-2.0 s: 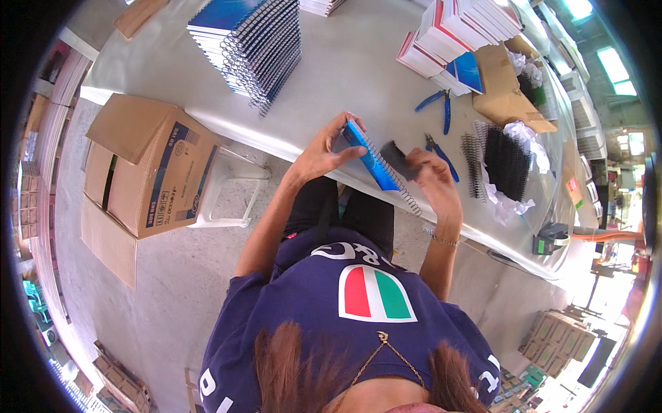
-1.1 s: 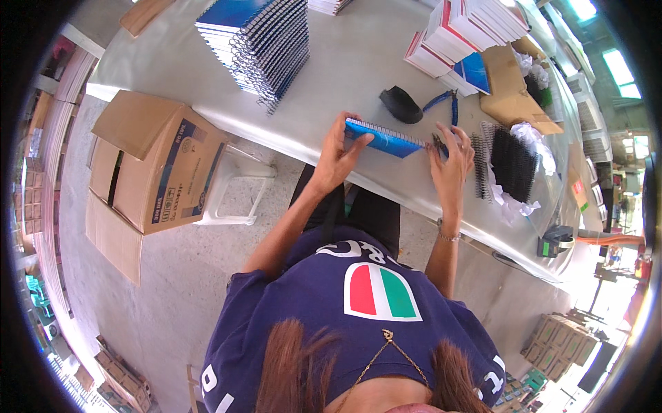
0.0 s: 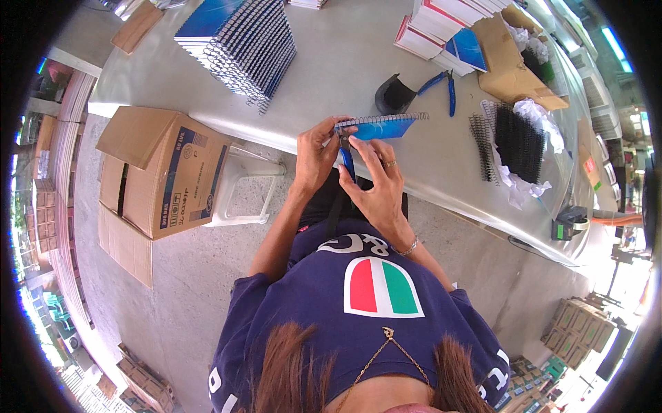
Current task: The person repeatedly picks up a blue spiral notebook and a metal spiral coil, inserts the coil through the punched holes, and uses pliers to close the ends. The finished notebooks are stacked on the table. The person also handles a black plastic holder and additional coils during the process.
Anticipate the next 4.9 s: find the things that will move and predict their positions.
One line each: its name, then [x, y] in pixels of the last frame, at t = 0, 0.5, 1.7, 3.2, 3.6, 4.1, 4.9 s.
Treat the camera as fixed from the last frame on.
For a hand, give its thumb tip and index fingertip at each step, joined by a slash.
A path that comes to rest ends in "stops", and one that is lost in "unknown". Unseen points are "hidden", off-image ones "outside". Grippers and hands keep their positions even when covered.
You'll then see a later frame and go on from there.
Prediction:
blue spiral notebook: [378, 128] [374, 122] outside outside stops
blue-handled pliers: [346, 155] [355, 172] [441, 135] stops
left hand: [341, 130]/[347, 117] [339, 134]/[344, 118] [180, 14]/[175, 23] [240, 21]/outside [239, 20]/outside [245, 21]/outside [245, 23]/outside
right hand: [343, 169]/[354, 138] [368, 151]/[346, 149] [431, 137]/[439, 122] stops

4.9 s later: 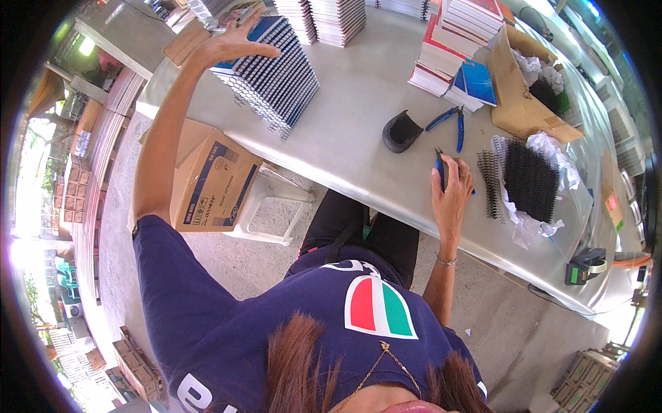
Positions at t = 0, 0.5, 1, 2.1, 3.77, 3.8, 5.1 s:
blue spiral notebook: [476, 82] [476, 82] [476, 82] [468, 114] [343, 156] stops
left hand: [273, 58]/[256, 10] [265, 56]/[252, 11] [284, 50]/outside [378, 178]/[390, 161] [380, 174]/[360, 158] [381, 174]/[360, 158] [376, 168]/[361, 156]
right hand: [436, 171]/[445, 157] [435, 171]/[445, 157] [446, 149]/[452, 139] [494, 123]/[496, 116] [541, 203]/[548, 203] [541, 203]/[548, 202] [559, 210]/[561, 209]

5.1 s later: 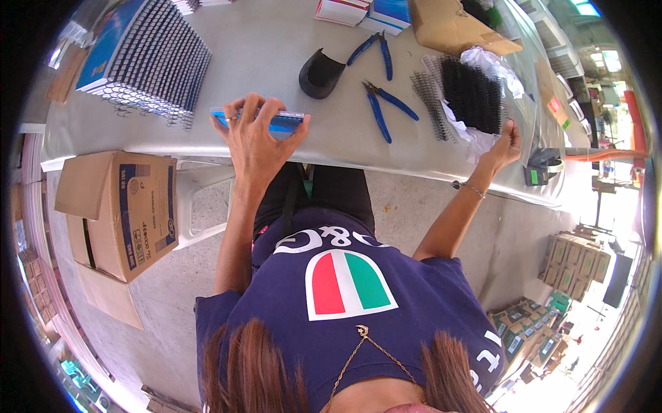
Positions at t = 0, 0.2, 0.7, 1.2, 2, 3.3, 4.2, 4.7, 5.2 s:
blue spiral notebook: [261, 121] [262, 123] [260, 122] [260, 119] [258, 122] [258, 133] [268, 139] [281, 131] [285, 128]
black curved plastic holder: [321, 74] [321, 74] [321, 74] [321, 74] [321, 74] [318, 76] [344, 93] [342, 99] [331, 126]
black metal spiral coil: [505, 122] [509, 116] [341, 115] [329, 114] [325, 110] [333, 146] [341, 158] [354, 157] [361, 165]
left hand: [301, 122]/[281, 115] [304, 125]/[284, 117] [304, 127]/[287, 117] [304, 125]/[288, 113] [291, 119]/[283, 109] [273, 136]/[239, 119] [284, 148]/[249, 126] [301, 144]/[264, 113] [310, 147]/[255, 93]
right hand: [507, 120]/[509, 119] [517, 127]/[515, 117] [331, 117]/[328, 105] [320, 120]/[317, 110] [307, 115]/[311, 106] [328, 102]/[332, 83] [355, 112]/[351, 103] [353, 116]/[353, 109] [347, 130]/[357, 135]

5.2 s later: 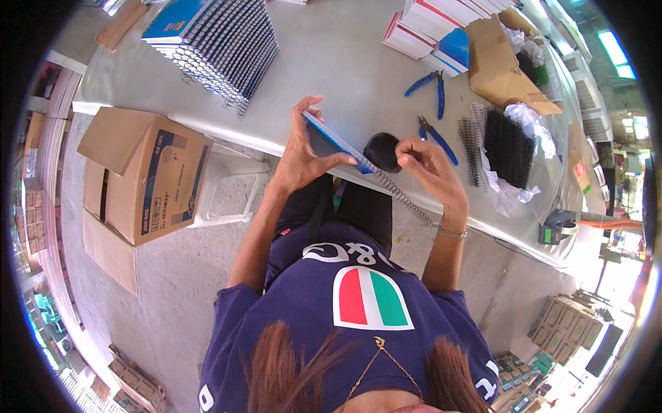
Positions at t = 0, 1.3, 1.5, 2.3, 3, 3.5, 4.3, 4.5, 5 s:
blue spiral notebook: [337, 141] [358, 152] [359, 154] [358, 153] [364, 132] [363, 133] [365, 132] stops
black curved plastic holder: [384, 152] [390, 156] [392, 159] [381, 149] [378, 106] stops
blue-handled pliers: [432, 136] [432, 136] [432, 136] [432, 136] [429, 135] [413, 173] [333, 167] [334, 168] [351, 188]
black metal spiral coil: [399, 194] [389, 178] [382, 173] [372, 162] [371, 126] [371, 124] [371, 123] stops
left hand: [356, 165]/[316, 100] [357, 156]/[347, 117] [355, 151]/[350, 124] [354, 150]/[350, 117] [345, 132]/[335, 123] [338, 131]/[339, 116] [323, 138]/[338, 121] [321, 137]/[336, 119] [329, 143]/[341, 121]
right hand: [396, 159]/[401, 165] [420, 169]/[416, 173] [411, 164]/[409, 171] [403, 156]/[403, 160] [421, 139]/[441, 125] [396, 163]/[412, 144] [326, 166]/[335, 143] [326, 166]/[335, 144] [355, 154]/[338, 148]

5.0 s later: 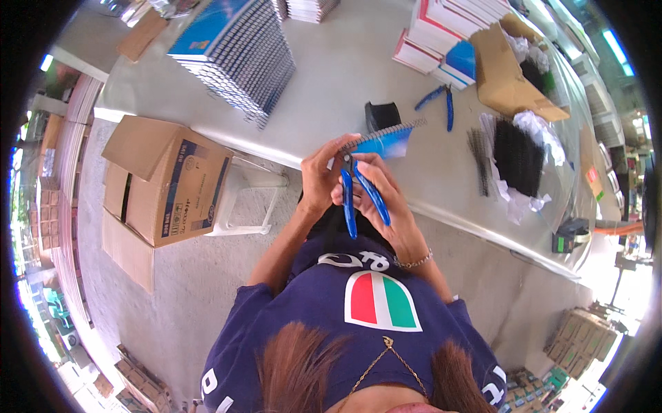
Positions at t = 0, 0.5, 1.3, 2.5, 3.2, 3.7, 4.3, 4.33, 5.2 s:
blue spiral notebook: [380, 144] [246, 17] [217, 24] [211, 21] stops
blue spiral notebook: [461, 59] [461, 59] [461, 59] [458, 57] [489, 75] [400, 132] [369, 145] [368, 144] [341, 143]
blue-handled pliers: [357, 189] [448, 161] [448, 161] [456, 158] stops
black metal spiral coil: [384, 132] outside [237, 21] hidden [232, 24] stops
left hand: [343, 155]/[354, 134] [183, 37]/[183, 14] outside [276, 2]/outside [354, 174]/[365, 168] [378, 174]/[408, 165] [358, 146]/[376, 138] [355, 145]/[373, 137] [363, 154]/[352, 138]
right hand: [367, 165]/[351, 159] [449, 149]/[456, 140] [447, 148]/[452, 140] [466, 66]/[473, 73] [489, 94]/[499, 95] [426, 137]/[430, 126] [413, 160]/[418, 145] [432, 158]/[439, 146] [519, 181]/[524, 180]

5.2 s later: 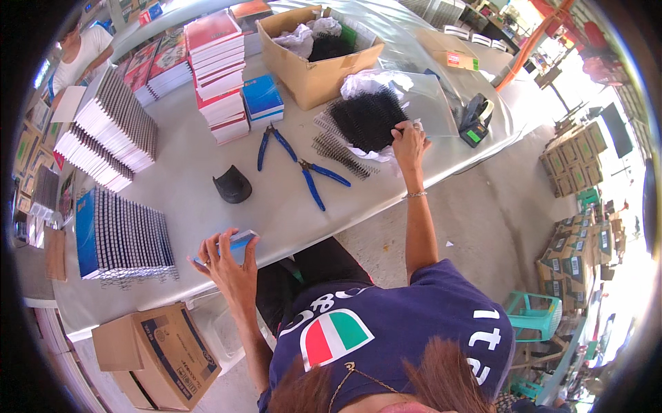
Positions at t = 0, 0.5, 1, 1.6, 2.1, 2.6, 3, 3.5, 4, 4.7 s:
blue spiral notebook: [228, 248] [226, 248] [228, 245] [227, 245] [225, 244] [223, 245] [223, 244] [225, 241] [230, 255] [241, 248]
black curved plastic holder: [232, 185] [232, 185] [232, 185] [232, 185] [232, 185] [232, 185] [232, 185] [232, 185] [226, 190] [270, 217]
black metal spiral coil: [398, 128] [395, 123] [280, 207] [270, 215] [265, 210] [263, 209] [275, 204] [272, 201] [283, 234] [303, 231]
left hand: [252, 239]/[235, 235] [255, 232]/[235, 234] [260, 228]/[241, 230] [257, 229]/[241, 228] [249, 229]/[236, 225] [241, 228]/[235, 221] [242, 229]/[226, 216] [236, 235]/[209, 236] [239, 252]/[211, 248] [258, 244]/[205, 227]
right hand: [394, 131]/[398, 127] [387, 120]/[393, 110] [271, 216]/[265, 205] [265, 220]/[263, 214] [259, 217]/[260, 212] [253, 217]/[251, 210] [251, 219]/[248, 211] [249, 218]/[247, 214] [249, 194]/[224, 179] [284, 201]/[286, 208]

